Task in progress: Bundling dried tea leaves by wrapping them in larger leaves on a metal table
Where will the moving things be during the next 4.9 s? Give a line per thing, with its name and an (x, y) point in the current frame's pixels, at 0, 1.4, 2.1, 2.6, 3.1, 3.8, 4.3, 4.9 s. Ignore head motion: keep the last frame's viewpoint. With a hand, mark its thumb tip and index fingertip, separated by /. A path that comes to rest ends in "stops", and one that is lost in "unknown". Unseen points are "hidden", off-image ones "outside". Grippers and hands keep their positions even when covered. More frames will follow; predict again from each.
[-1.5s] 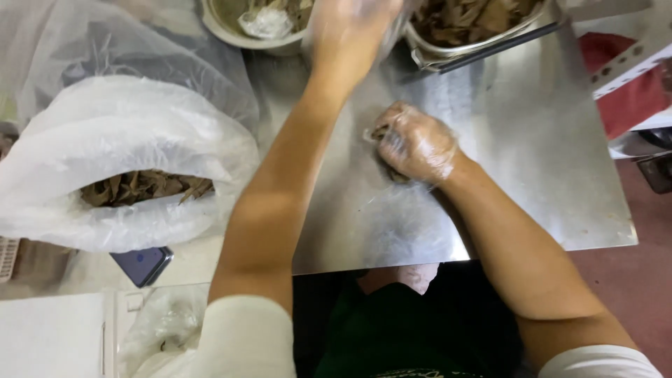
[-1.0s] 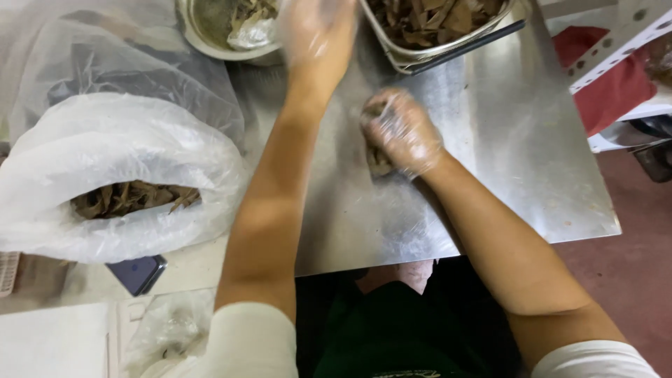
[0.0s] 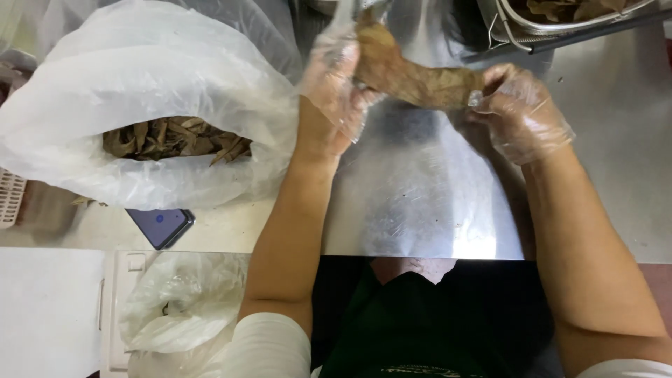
brown stained wiping cloth with red patch: (418, 80) (488, 126) (424, 144) (446, 128) (446, 128) (446, 124) (445, 122) (458, 132)
left hand: (356, 46)/(355, 13) (454, 127)/(452, 94) (312, 176)/(311, 147) (258, 99)/(264, 92) (222, 106)/(228, 105) (214, 126)/(223, 124) (152, 208)/(168, 231) (432, 112)/(432, 102)
right hand: (479, 104)/(485, 81) (470, 97)/(482, 62) (431, 139)/(416, 114) (458, 118)/(443, 81) (456, 117)/(446, 97) (454, 117)/(440, 99) (483, 80)/(434, 90) (455, 116)/(448, 109)

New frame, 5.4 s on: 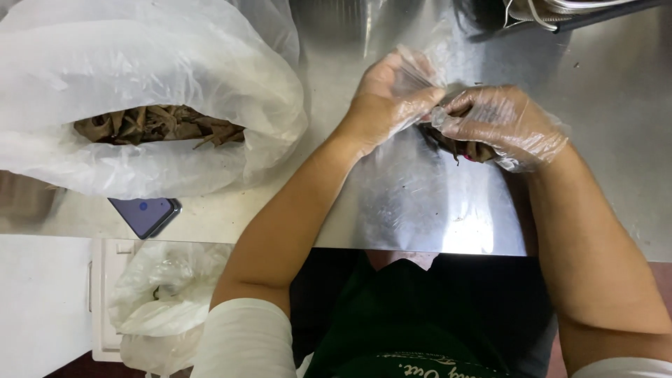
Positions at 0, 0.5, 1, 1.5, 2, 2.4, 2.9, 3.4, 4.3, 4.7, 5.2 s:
brown stained wiping cloth with red patch: (462, 142) (465, 143) (476, 130) (463, 129) (455, 132) (442, 142) (450, 144) (458, 141) (433, 147) (462, 123) (449, 159)
broad pointed dried brown leaf: (441, 107) (444, 105) (465, 56) (458, 57) (461, 68) (439, 91) (425, 85) (425, 83) (421, 120) (430, 134) (427, 140)
left hand: (443, 95)/(429, 79) (440, 96)/(436, 61) (462, 121)/(452, 94) (437, 103)/(438, 95) (442, 93)/(438, 94) (438, 82)/(427, 85) (412, 54)/(416, 49) (400, 42)/(404, 49) (401, 94)/(413, 102) (424, 92)/(411, 100) (423, 97)/(413, 107)
right hand: (449, 134)/(443, 117) (450, 132)/(445, 116) (454, 92)/(461, 82) (449, 92)/(453, 89) (439, 88)/(457, 111) (421, 116)/(419, 109) (426, 119)/(430, 125) (447, 110)/(455, 128) (433, 155)/(410, 147) (480, 134)/(455, 123) (450, 166)/(434, 167)

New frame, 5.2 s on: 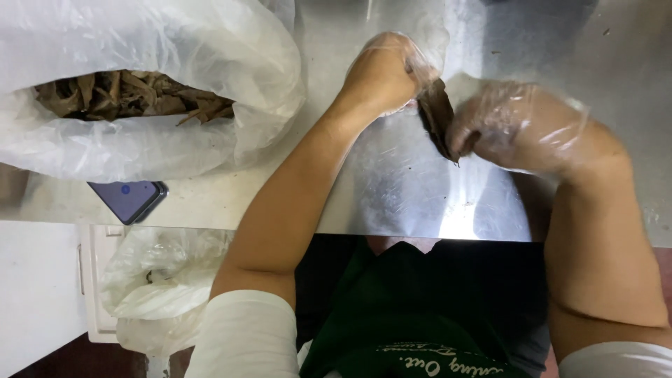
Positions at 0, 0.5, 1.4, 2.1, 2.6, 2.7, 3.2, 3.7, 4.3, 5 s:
brown stained wiping cloth with red patch: (464, 139) (451, 127) (462, 175) (482, 125) (458, 82) (464, 68) (531, 73) (554, 81) (514, 60) (477, 91)
broad pointed dried brown leaf: (439, 118) (434, 127) (438, 128) (448, 112) (449, 114) (449, 102) (480, 76) (485, 72) (469, 75) (448, 98)
left hand: (437, 68)/(425, 80) (439, 73)/(424, 87) (441, 71)/(425, 82) (442, 107)/(430, 15) (433, 124)/(424, 32) (433, 124)/(424, 33) (423, 101)/(431, 98) (436, 99)/(441, 106) (445, 135)/(449, 142) (453, 138)/(457, 134)
right hand: (465, 147)/(447, 148) (449, 134)/(432, 134) (475, 177)/(451, 181) (473, 109)/(458, 82) (460, 85)/(456, 87) (477, 69)/(462, 74) (522, 32)/(534, 46) (530, 44)/(550, 49) (508, 46)/(504, 38) (466, 72)/(465, 65)

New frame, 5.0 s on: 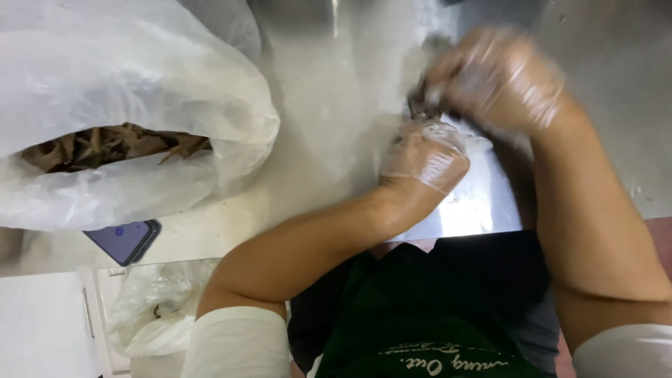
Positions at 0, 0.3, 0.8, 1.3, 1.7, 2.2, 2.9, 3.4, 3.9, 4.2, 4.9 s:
brown stained wiping cloth with red patch: (446, 94) (503, 47) (418, 80) (453, 102) (449, 25) (459, 57) (451, 71) (458, 72) (460, 68) (472, 49) (457, 63)
broad pointed dried brown leaf: (422, 103) (436, 83) (432, 105) (448, 72) (430, 72) hidden hidden hidden hidden hidden hidden
left hand: (432, 141)/(436, 136) (436, 135)/(442, 135) (433, 138)/(456, 137) (477, 150)/(476, 147) (452, 141)/(447, 139) outside (386, 37)/(416, 10) (143, 127)/(164, 136) (170, 71)/(183, 89) (107, 118)/(112, 84) (377, 194)/(387, 160)
right hand: (434, 78)/(431, 71) (503, 63)/(496, 32) (415, 81)/(408, 89) (462, 116)/(443, 102) (445, 29)/(448, 25) (440, 51)/(443, 23) (451, 59)/(432, 44) (441, 51)/(439, 35) (451, 29)/(479, 45) (460, 21)/(469, 32) (442, 81)/(458, 45)

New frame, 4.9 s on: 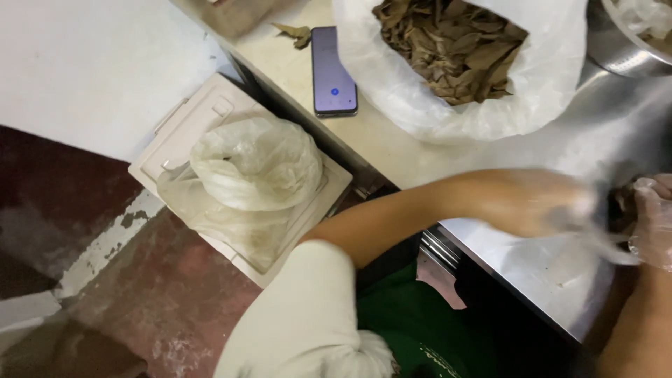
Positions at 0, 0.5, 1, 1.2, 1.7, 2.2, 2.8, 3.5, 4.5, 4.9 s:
brown stained wiping cloth with red patch: (624, 208) (660, 217) (640, 234) (640, 238) (643, 237) (638, 241) (656, 207) (604, 227) (631, 246) (660, 238)
narrow dried brown leaf: hidden hidden (630, 190) (644, 193) (657, 178) (647, 186) (615, 198) (610, 200) (598, 215) (636, 205)
left hand: (573, 225)/(576, 215) (651, 180)/(650, 196) (640, 216)/(627, 194) (649, 222)/(635, 207) (657, 192)/(643, 178) (661, 177)/(643, 162) (595, 185)/(599, 192) (597, 173)/(606, 186) (614, 177)/(620, 181) (634, 190)/(636, 179)
right hand: (601, 210)/(635, 199) outside (662, 195)/(656, 199) (652, 202)/(656, 200) (649, 197)/(652, 188) (625, 203)/(636, 210) (668, 198)/outside (598, 231)/(587, 225) (628, 251)/(621, 236) (665, 229)/(664, 211)

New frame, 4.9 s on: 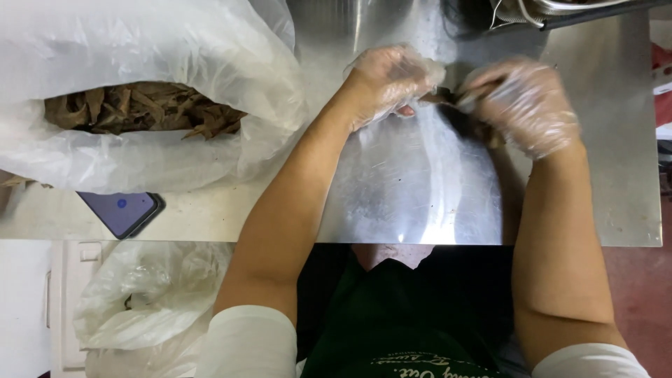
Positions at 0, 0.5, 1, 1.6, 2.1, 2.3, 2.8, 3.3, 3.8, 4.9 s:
brown stained wiping cloth with red patch: (478, 116) (450, 115) (422, 110) (464, 118) (471, 101) (422, 106) (467, 115) (506, 105) (501, 123) (504, 121)
narrow dried brown leaf: (441, 100) (427, 120) (423, 121) (430, 115) (442, 116) (425, 122) (434, 113) (423, 49) outside hidden
left hand: (431, 86)/(424, 78) (400, 86)/(411, 84) (405, 104)/(412, 96) (387, 99)/(401, 105) (404, 107)/(406, 101) (399, 99)/(409, 97) (395, 102)/(399, 106) (385, 60)/(376, 47) outside (162, 100)/(167, 99)
right hand: (476, 105)/(464, 90) (452, 123)/(440, 111) (427, 116)/(418, 98) (472, 124)/(454, 125) (470, 107)/(464, 93) (437, 108)/(416, 109) (480, 121)/(462, 120) (500, 110)/(493, 81) (495, 112)/(476, 99) (506, 106)/(479, 92)

